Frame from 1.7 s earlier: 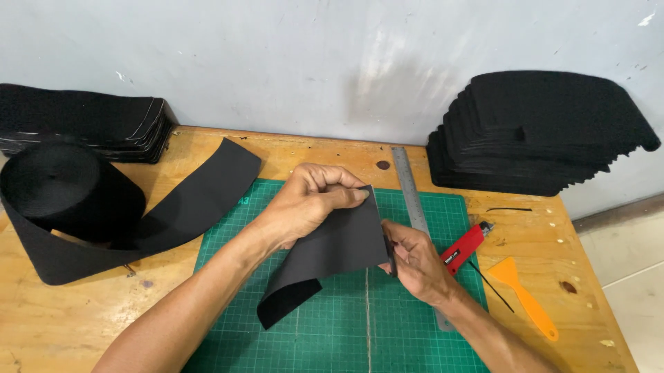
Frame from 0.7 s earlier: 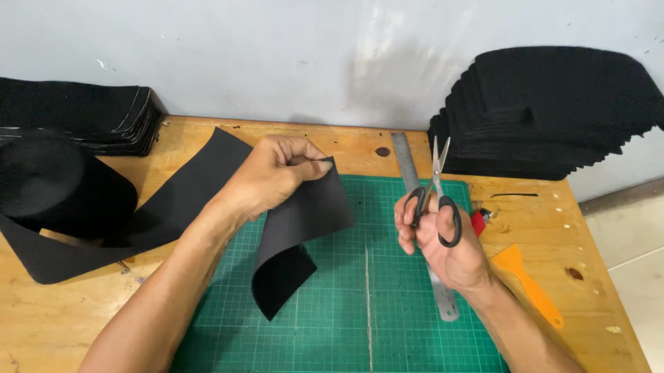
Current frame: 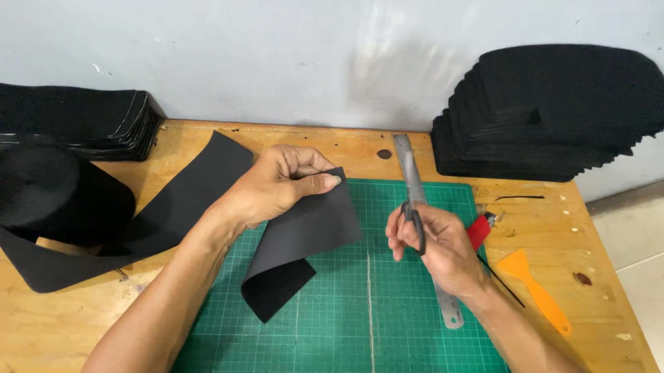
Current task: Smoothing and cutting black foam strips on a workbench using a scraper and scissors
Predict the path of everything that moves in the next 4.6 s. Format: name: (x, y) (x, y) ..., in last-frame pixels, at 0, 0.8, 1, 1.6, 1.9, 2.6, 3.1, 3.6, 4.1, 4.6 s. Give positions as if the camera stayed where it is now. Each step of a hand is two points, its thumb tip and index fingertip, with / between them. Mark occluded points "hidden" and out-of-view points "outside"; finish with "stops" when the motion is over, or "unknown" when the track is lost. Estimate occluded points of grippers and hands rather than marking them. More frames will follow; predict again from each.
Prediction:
short black foam strip: (293, 236) (306, 241) (304, 241) (302, 240) (304, 242) (306, 241) (309, 249) (304, 236) (304, 232) (315, 274)
black-handled scissors: (413, 207) (380, 232) (380, 232) (378, 234) (379, 230) (379, 234) (384, 222) (378, 232) (377, 232) (401, 215)
left hand: (331, 182)/(335, 177) (350, 184)/(348, 182) (346, 181)/(346, 178) (345, 181)/(344, 179) (348, 184)/(348, 182) (349, 184)/(343, 186) (350, 194)/(354, 190) (339, 175)/(343, 167) (337, 172)/(341, 164) (373, 223)/(377, 224)
right hand: (402, 223)/(395, 239) (375, 251)/(383, 270) (378, 250)/(378, 268) (378, 253)/(380, 266) (375, 247)/(387, 271) (376, 253)/(379, 264) (374, 240)/(385, 261) (368, 252)/(378, 264) (367, 253)/(380, 265) (383, 237)/(393, 206)

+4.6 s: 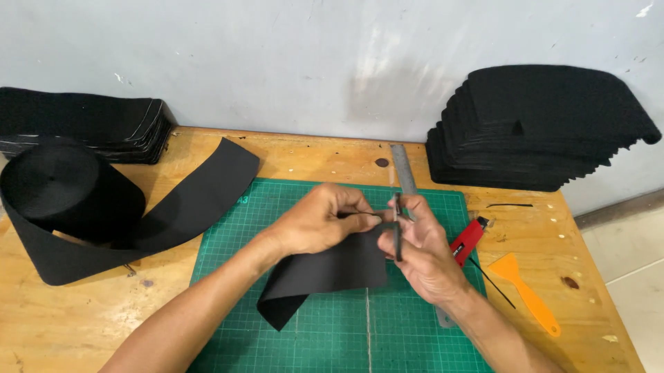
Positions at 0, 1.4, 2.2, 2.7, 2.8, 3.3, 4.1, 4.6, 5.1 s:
short black foam strip: (316, 269) (380, 184) (307, 139) (338, 156) (352, 178) (331, 163) (330, 164) (331, 164) (334, 173)
black-handled scissors: (397, 216) (429, 196) (395, 214) (408, 200) (406, 198) (413, 194) (413, 194) (414, 193) (423, 198)
left hand: (372, 222)/(375, 223) (353, 169)/(329, 208) (337, 170)/(326, 139) (365, 201)/(362, 175) (370, 205)/(367, 173) (285, 122)/(294, 116) (280, 124)/(291, 121) (282, 124)/(293, 122) (287, 133)/(277, 115)
right hand: (380, 235)/(391, 208) (406, 207)/(431, 196) (389, 234)/(391, 241) (392, 224)/(409, 201) (391, 221)/(410, 197) (397, 214)/(419, 195) (398, 212)/(416, 196) (399, 211)/(418, 196) (403, 212)/(431, 188)

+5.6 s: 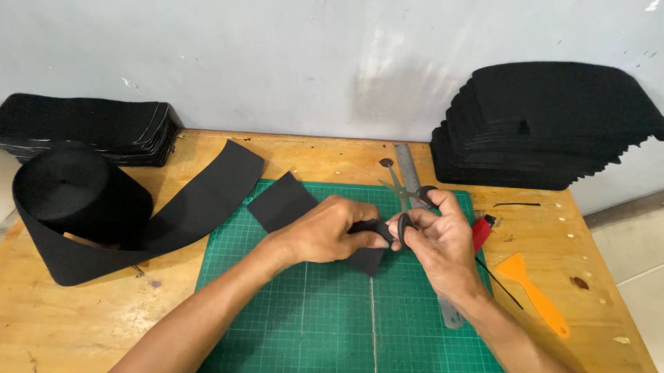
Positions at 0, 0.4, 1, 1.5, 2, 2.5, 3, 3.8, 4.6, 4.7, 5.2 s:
short black foam strip: (299, 205) (321, 224) (325, 264) (334, 224) (340, 231) (339, 233) (353, 249) (361, 256) (358, 256) (358, 253) (347, 246)
black-handled scissors: (407, 201) (393, 219) (416, 200) (397, 217) (391, 222) (391, 222) (393, 223) stops
left hand: (379, 240)/(377, 238) (361, 186)/(356, 194) (382, 239)/(382, 207) (363, 167)/(355, 178) (372, 179)/(361, 188) (372, 182)/(364, 181) (385, 188)/(373, 191) (391, 194)/(385, 209) (392, 195)/(382, 203) (390, 196)/(379, 200) (386, 195)/(377, 201)
right hand: (392, 226)/(415, 198) (389, 236)/(392, 248) (398, 221)/(415, 206) (394, 241)/(398, 250) (386, 237)/(389, 255) (387, 237)/(388, 254) (386, 243)/(378, 247) (386, 249)/(392, 255) (387, 249)/(389, 254) (386, 250)/(382, 251) (388, 251)/(370, 245)

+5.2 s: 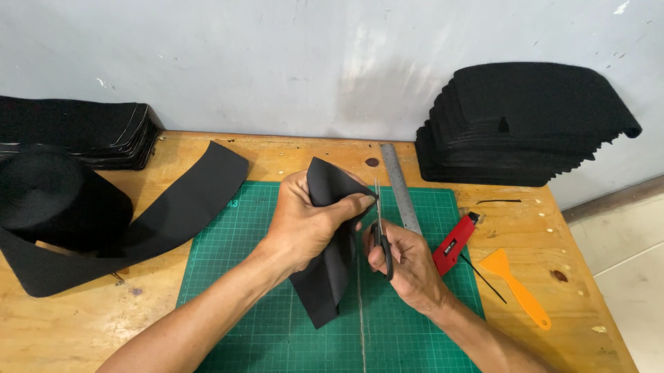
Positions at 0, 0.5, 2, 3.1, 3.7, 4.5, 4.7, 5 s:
short black foam strip: (334, 249) (323, 246) (309, 240) (307, 232) (352, 245) (349, 247) stops
left hand: (372, 196)/(363, 203) (366, 197)/(359, 203) (352, 200)/(346, 197) (340, 188)/(337, 185) (368, 188)/(350, 195) (372, 191)/(351, 203) (371, 192)/(357, 199) (370, 194)/(346, 206)
right hand: (375, 252)/(357, 246) (369, 251)/(372, 261) (361, 256)/(369, 267) (364, 243)/(379, 262) (376, 237)/(371, 245) (372, 245)/(370, 253) (373, 246)/(375, 258) (369, 245)/(379, 258)

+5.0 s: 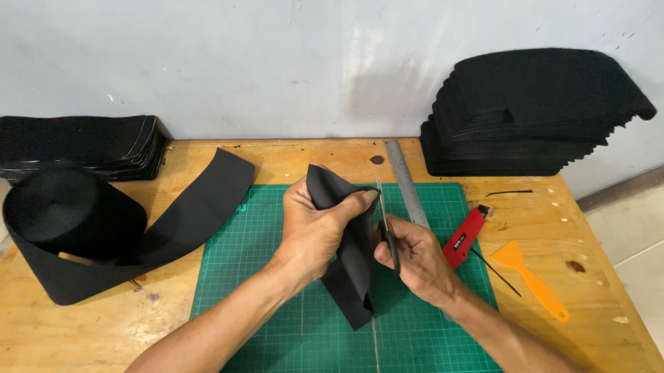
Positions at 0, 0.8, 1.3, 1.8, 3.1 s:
short black foam strip: (353, 249) (352, 250) (348, 247) (338, 243) (329, 236)
black-handled scissors: (386, 224) (385, 224) (382, 224) (381, 225) (406, 208)
left hand: (373, 192)/(349, 205) (372, 194)/(357, 199) (371, 192)/(340, 205) (366, 194)/(332, 203) (359, 191)/(348, 185)
right hand: (375, 244)/(386, 255) (374, 243)/(378, 257) (373, 246)/(381, 256) (373, 247)/(382, 263) (406, 220)/(388, 238)

